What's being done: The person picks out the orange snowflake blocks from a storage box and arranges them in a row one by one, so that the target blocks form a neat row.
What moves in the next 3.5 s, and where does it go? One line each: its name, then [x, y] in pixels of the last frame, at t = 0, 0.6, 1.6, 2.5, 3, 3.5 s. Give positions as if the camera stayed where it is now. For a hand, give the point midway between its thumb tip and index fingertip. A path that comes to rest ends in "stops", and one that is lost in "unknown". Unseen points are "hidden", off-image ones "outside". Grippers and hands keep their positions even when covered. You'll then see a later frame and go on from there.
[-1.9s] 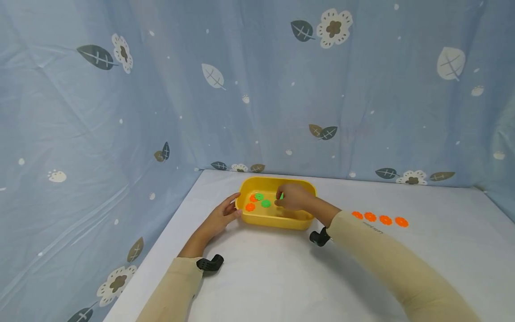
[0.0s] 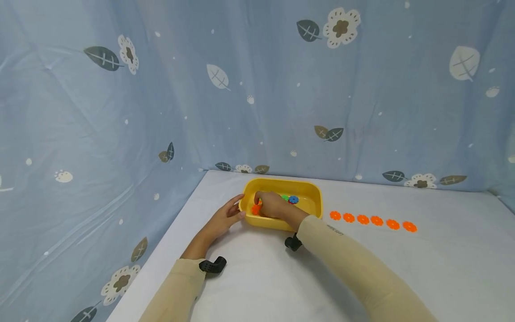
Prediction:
orange snowflake block: [256, 210] [265, 208] [285, 204] [323, 201] [344, 203] [368, 201]
right hand: [256, 210] [264, 207] [288, 205] [325, 201] [348, 204] [372, 202]

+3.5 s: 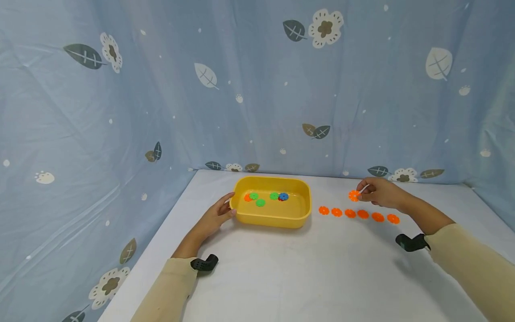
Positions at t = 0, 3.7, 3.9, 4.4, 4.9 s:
orange snowflake block: [354, 195] [407, 220] stops

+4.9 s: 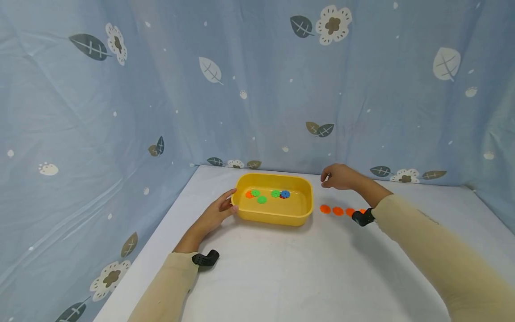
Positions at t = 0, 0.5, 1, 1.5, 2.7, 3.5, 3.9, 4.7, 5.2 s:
orange snowflake block: [249, 194] [249, 194] [249, 194] [249, 194] [251, 202] [257, 202] [264, 200] [284, 189] [309, 188]
right hand: [322, 186] [295, 187] [269, 199] [251, 202] [251, 204] [257, 202] [265, 201] [285, 191] [311, 188]

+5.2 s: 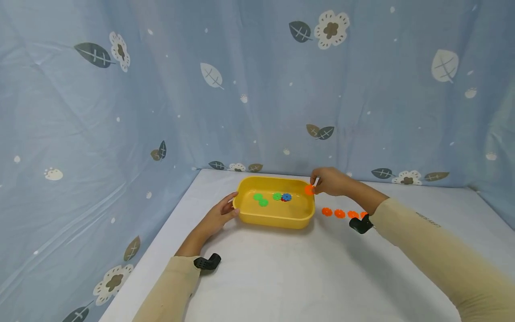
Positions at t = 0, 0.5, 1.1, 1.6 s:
orange snowflake block: [310, 191] [343, 197] [365, 200] [382, 205]
right hand: [312, 191] [346, 199] [369, 201] [386, 207]

